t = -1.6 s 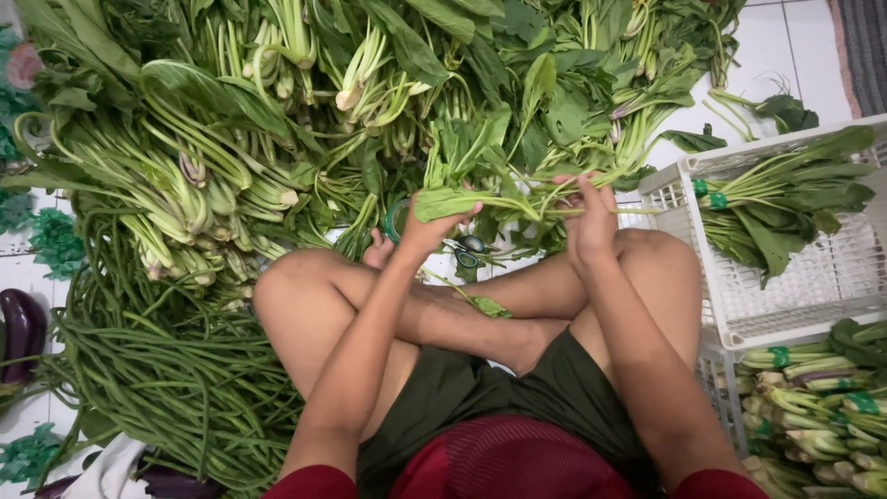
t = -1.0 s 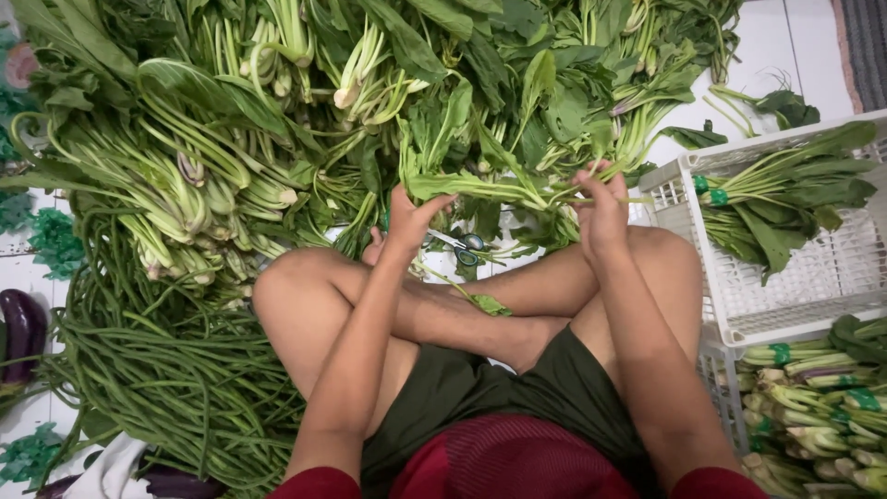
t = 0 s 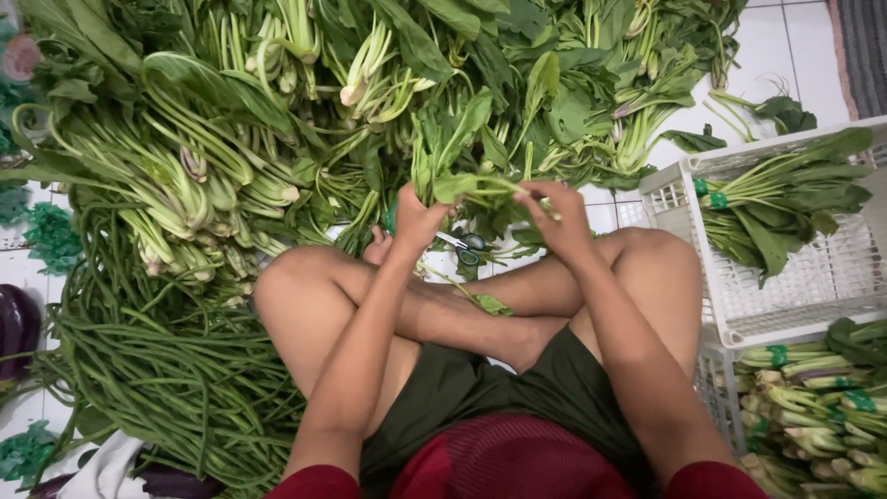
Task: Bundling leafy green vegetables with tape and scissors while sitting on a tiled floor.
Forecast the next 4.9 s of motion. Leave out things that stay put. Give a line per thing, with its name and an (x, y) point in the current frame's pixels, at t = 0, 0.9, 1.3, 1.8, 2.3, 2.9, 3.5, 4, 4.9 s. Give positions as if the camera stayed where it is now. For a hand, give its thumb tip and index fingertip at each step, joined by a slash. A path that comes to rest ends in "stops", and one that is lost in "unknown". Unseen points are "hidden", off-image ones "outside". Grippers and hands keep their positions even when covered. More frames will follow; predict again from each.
bunch of leafy greens: (441, 166) (416, 153) (423, 153) (467, 175) (485, 195) (476, 191) (494, 191) (496, 195) (444, 148)
left hand: (459, 197)/(451, 193) (441, 181)/(434, 169) (450, 181)/(443, 180) (492, 203)/(476, 214) (466, 188)/(474, 205) (481, 216)/(474, 211) (501, 252)/(497, 221) (497, 253)/(490, 245) (474, 191)/(467, 202)
right hand: (514, 199)/(516, 187) (644, 152)/(618, 178) (569, 175)/(577, 179) (491, 223)/(507, 204) (484, 246)/(470, 248) (507, 231)/(472, 231) (520, 202)/(514, 206) (498, 223)/(506, 208) (580, 180)/(575, 169)

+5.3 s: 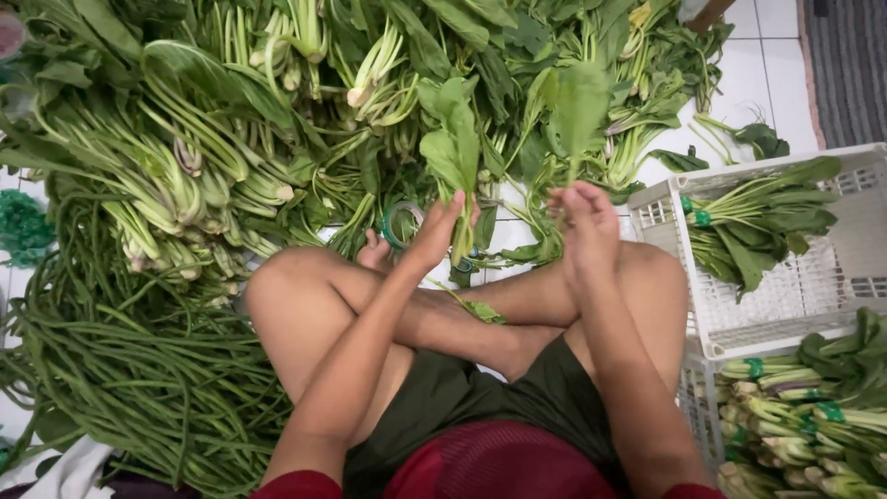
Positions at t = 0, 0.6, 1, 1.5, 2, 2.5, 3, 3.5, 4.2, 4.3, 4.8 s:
bunch of leafy greens: (453, 159) (472, 171) (455, 162) (469, 159) (439, 153) (440, 151) (432, 150) (460, 161) (480, 173) (486, 169) (307, 159)
left hand: (458, 191)/(477, 214) (489, 221)/(486, 208) (466, 209)/(464, 215) (489, 210)/(477, 213) (464, 197)/(457, 212) (463, 197)/(453, 208) (453, 194)/(445, 209) (470, 210)/(463, 202) (484, 228)/(477, 225) (481, 229)/(475, 228) (344, 181)/(356, 204)
right hand: (568, 191)/(572, 183) (487, 226)/(488, 206) (479, 250)/(481, 242) (494, 226)/(495, 235) (495, 219)/(506, 208) (496, 205)/(510, 187) (513, 187)/(513, 182) (466, 233)/(478, 216) (502, 196)/(491, 192) (498, 202)/(495, 181) (420, 254)/(413, 246)

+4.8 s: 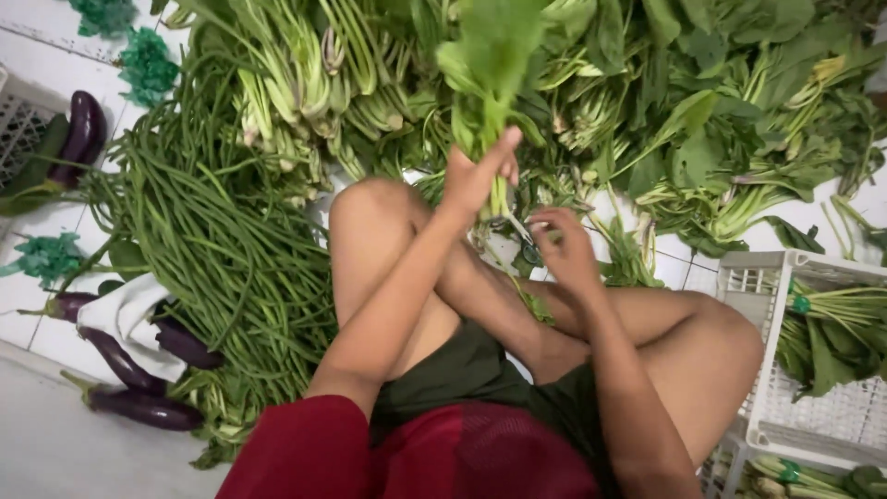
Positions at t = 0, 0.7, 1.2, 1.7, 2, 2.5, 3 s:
bunch of leafy greens: (488, 94) (493, 86) (544, 110) (577, 124) (590, 135) (591, 137) (597, 143)
green tape roll: (527, 192) (538, 191) (588, 201) (616, 193) (622, 197) stops
left hand: (514, 131)/(510, 158) (519, 138)/(507, 155) (570, 183)/(554, 178) (606, 226)/(593, 203) (613, 225)/(604, 205) (614, 225)/(604, 206) (619, 223)/(613, 204)
right hand: (532, 232)/(529, 221) (552, 215)/(549, 204) (630, 220)/(622, 188) (651, 206)/(666, 199) (655, 205)/(668, 206) (648, 207)/(649, 216) (646, 206)/(662, 207)

